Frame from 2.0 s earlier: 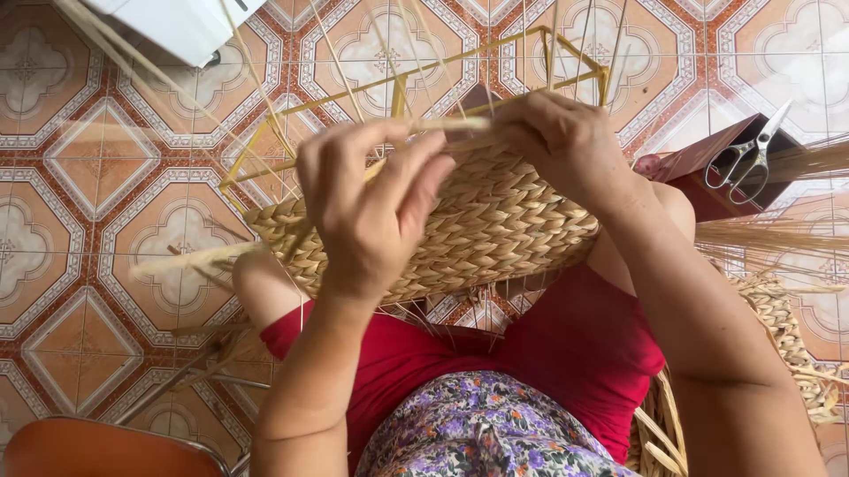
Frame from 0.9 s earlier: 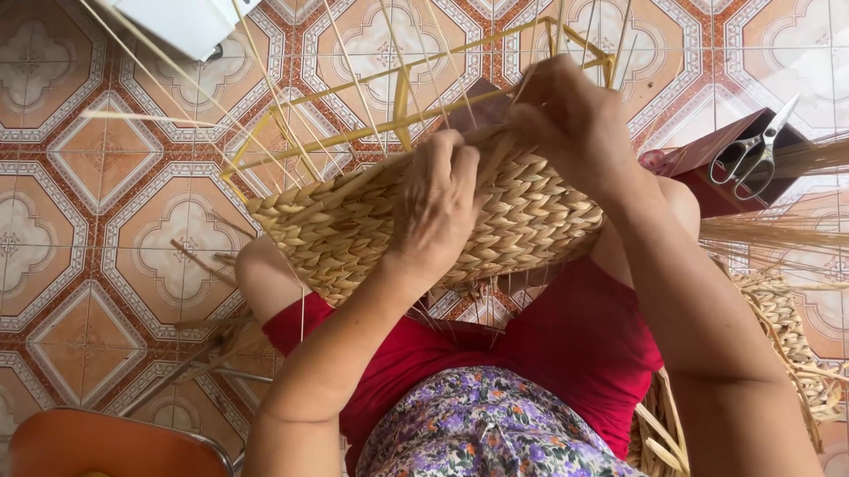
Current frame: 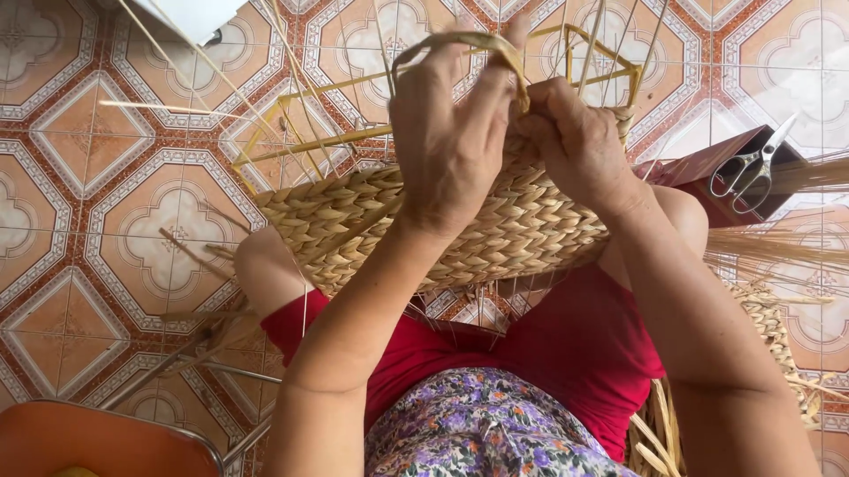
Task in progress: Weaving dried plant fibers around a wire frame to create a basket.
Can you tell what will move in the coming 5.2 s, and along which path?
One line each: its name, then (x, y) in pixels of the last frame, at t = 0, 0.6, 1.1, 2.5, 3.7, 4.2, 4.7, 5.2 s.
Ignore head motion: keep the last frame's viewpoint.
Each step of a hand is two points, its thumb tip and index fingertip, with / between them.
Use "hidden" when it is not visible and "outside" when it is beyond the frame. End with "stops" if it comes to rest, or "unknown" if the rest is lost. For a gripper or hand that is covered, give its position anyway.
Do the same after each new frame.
woven basket on yellow wire frame: (448, 201) (448, 199) (445, 198) (450, 195) (456, 197) (439, 200) (436, 179) (436, 179)
dried fiber strand: (458, 38) (336, 64) (452, 155) (363, 178) (399, 172) (385, 170) stops
left hand: (501, 97)/(497, 55) (415, 113)/(433, 60) (484, 185)/(475, 146) (411, 168)/(413, 157) (459, 165)/(446, 139) (360, 185)/(354, 177) (257, 222)/(245, 210) (279, 227)/(271, 216)
right hand: (525, 112)/(528, 108) (493, 118)/(492, 117) (492, 112)/(510, 115) (482, 120)/(493, 130) (454, 143)/(463, 142) (514, 127)/(511, 114) (762, 311)/(758, 306) (733, 298)/(733, 299)

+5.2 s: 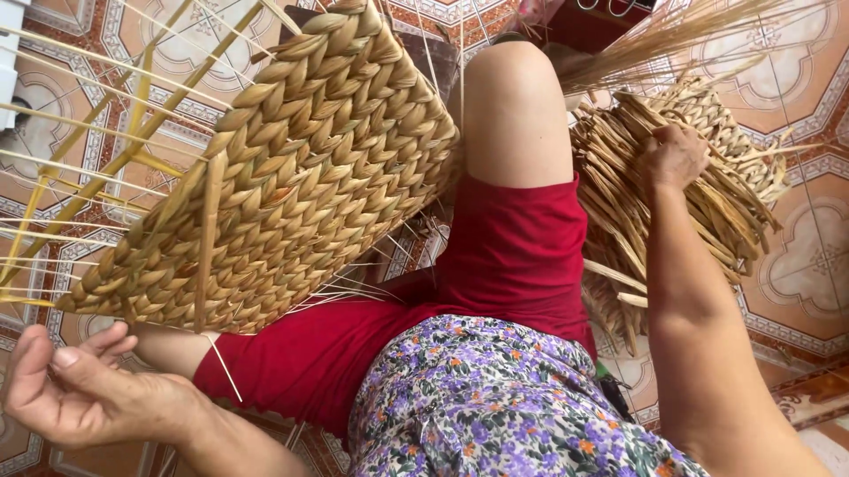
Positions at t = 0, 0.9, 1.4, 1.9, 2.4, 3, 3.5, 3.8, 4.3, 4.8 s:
woven basket on yellow wire frame: (259, 179) (259, 179) (280, 191) (301, 185) (297, 178) (297, 170) (307, 158) (299, 161) (302, 161) (296, 154)
dried fiber strand: hidden (140, 439) (47, 379) (105, 362) (71, 332) (71, 374) (144, 360) (129, 390) (148, 380) (151, 376)
left hand: (50, 354)/(42, 344) outside (137, 306)/(78, 286) (174, 204)/(156, 203) (192, 171)/(174, 183) (147, 221)/(164, 219) (192, 211)/(157, 211) (146, 178)/(119, 152) (141, 151)/(152, 156) (137, 162)/(137, 162)
right hand: (651, 137)/(651, 138) (341, 283)/(329, 277) (172, 172)/(150, 153) (259, 194)/(266, 192) (175, 179)/(162, 183) (147, 207)/(125, 182) (177, 151)/(162, 145) (191, 174)/(105, 154) (197, 170)/(171, 161) (147, 127)/(162, 129)

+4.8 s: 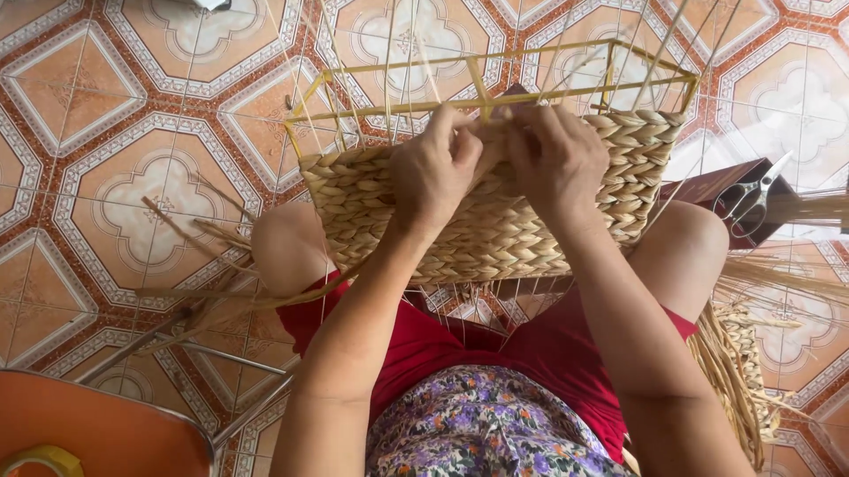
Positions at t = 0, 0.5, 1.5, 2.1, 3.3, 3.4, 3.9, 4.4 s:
woven basket on yellow wire frame: (488, 180) (493, 181) (496, 186) (501, 190) stops
dried fiber strand: (342, 276) (349, 262) (399, 238) (340, 221) (336, 114) (203, 117) (307, 212) (270, 218)
left hand: (463, 127)/(463, 127) (491, 143)/(456, 138) (374, 171)/(376, 157) (453, 162)/(468, 152) (386, 100)/(424, 75) (337, 105)/(375, 39) (467, 195)/(422, 176) (445, 203)/(420, 174)
right hand: (514, 117)/(526, 125) (512, 140)/(517, 122) (685, 149)/(688, 142) (524, 141)/(523, 129) (487, 129)/(488, 125) (477, 133)/(476, 128) (481, 129)/(495, 128) (453, 140)/(458, 133)

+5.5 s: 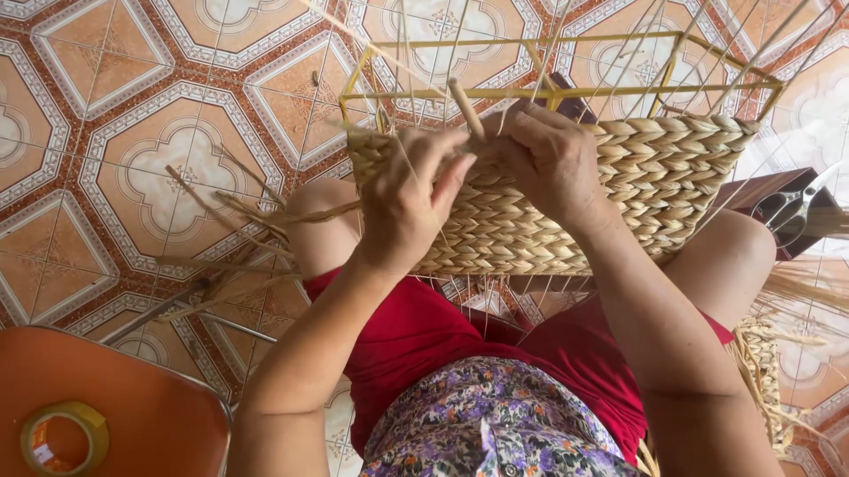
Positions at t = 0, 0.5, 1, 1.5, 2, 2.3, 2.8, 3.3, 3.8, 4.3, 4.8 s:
dried fiber strand: (338, 209) (325, 217) (337, 214) (289, 173) (406, 62) (346, 75) (288, 132) (430, 145) (343, 164) (369, 186) (356, 179)
left hand: (470, 161)/(455, 141) (436, 144)/(432, 138) (452, 166)/(455, 153) (425, 150)/(423, 148) (479, 99)/(482, 86) (437, 90)/(459, 93) (375, 139)/(409, 126) (442, 166)/(422, 157) (442, 162)/(434, 141) (385, 111)/(430, 109) (445, 174)/(449, 153)
right hand: (492, 145)/(504, 146) (501, 128)/(503, 125) (514, 111)/(521, 106) (465, 150)/(466, 130) (497, 115)/(499, 103) (492, 115)/(494, 113) (469, 121)/(472, 121) (465, 129)/(467, 126) (503, 116)/(509, 110) (456, 129)/(462, 124) (452, 129)/(453, 134)

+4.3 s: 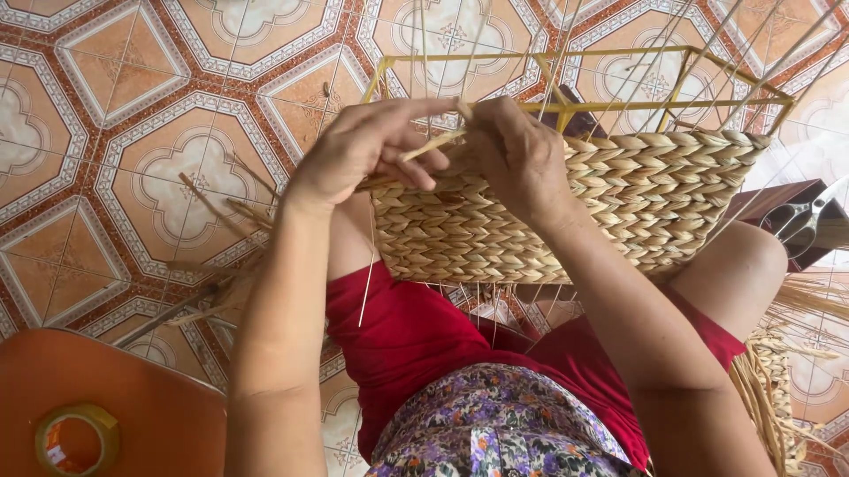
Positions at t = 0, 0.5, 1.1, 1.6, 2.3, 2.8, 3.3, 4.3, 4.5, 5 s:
woven basket on yellow wire frame: (557, 186) (563, 186) (565, 181) (529, 167) (529, 167) (529, 167) (562, 187) stops
dried fiber strand: (385, 182) (372, 175) (435, 163) (403, 160) (403, 160) (403, 160) (403, 160) hidden hidden hidden
dried fiber strand: hidden hidden hidden hidden hidden (586, 316) (149, 298) (279, 202) (299, 219) (302, 236)
left hand: (405, 107)/(449, 105) (463, 169)/(468, 149) (414, 141)/(414, 133) (332, 151)/(325, 143) (377, 182)/(370, 170) (490, 251)/(519, 252) (76, 233)/(46, 224) (456, 145)/(445, 134) (447, 134)/(440, 132) (439, 173)/(425, 146)
right hand: (474, 126)/(480, 121) (469, 126)/(471, 131) (560, 141)/(559, 102) (827, 371)/(820, 372) (773, 334)/(779, 333) (539, 292)/(538, 278) (499, 164)/(493, 136) (467, 181)/(474, 177) (470, 120)/(473, 124) (493, 116)/(489, 126)

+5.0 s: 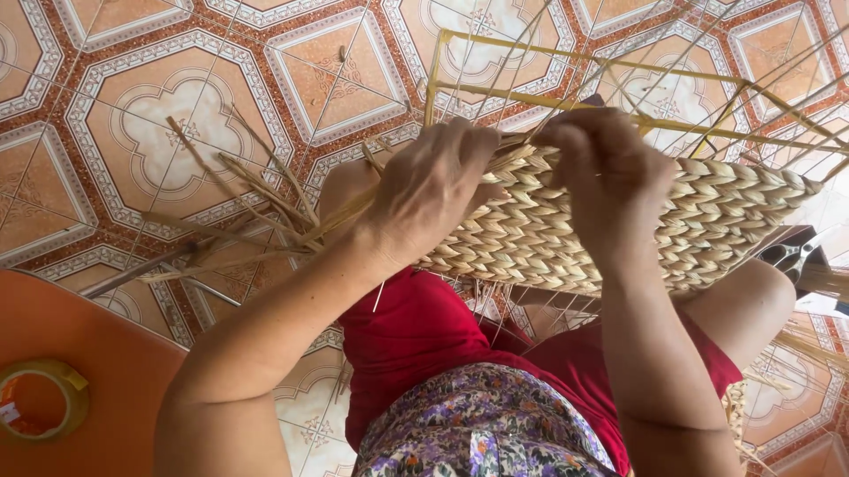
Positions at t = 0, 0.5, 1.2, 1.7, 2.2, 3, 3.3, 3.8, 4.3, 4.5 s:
woven basket on yellow wire frame: (600, 199) (598, 196) (604, 197) (600, 198) (605, 195) (604, 199) (608, 194) stops
dried fiber strand: (345, 212) (332, 185) (399, 135) (268, 62) (305, 157) (302, 136) (335, 73) (227, 5) (285, 174) (303, 199)
left hand: (494, 168)/(485, 138) (456, 146)/(438, 138) (513, 103)/(504, 106) (152, 85)/(233, 48) (362, 88)/(244, 70) (443, 96)/(440, 109) (473, 123)/(466, 117) (391, 65)/(441, 24) (408, 141)/(392, 106) (448, 168)/(430, 143)
right hand: (573, 118)/(565, 128) (490, 145)/(491, 119) (533, 117)/(540, 108) (500, 106)/(509, 109) (511, 105)/(522, 109) (470, 129)/(477, 125) (502, 116)/(505, 107) (495, 100)/(496, 99) (488, 99)/(492, 107) (487, 95)/(491, 96)

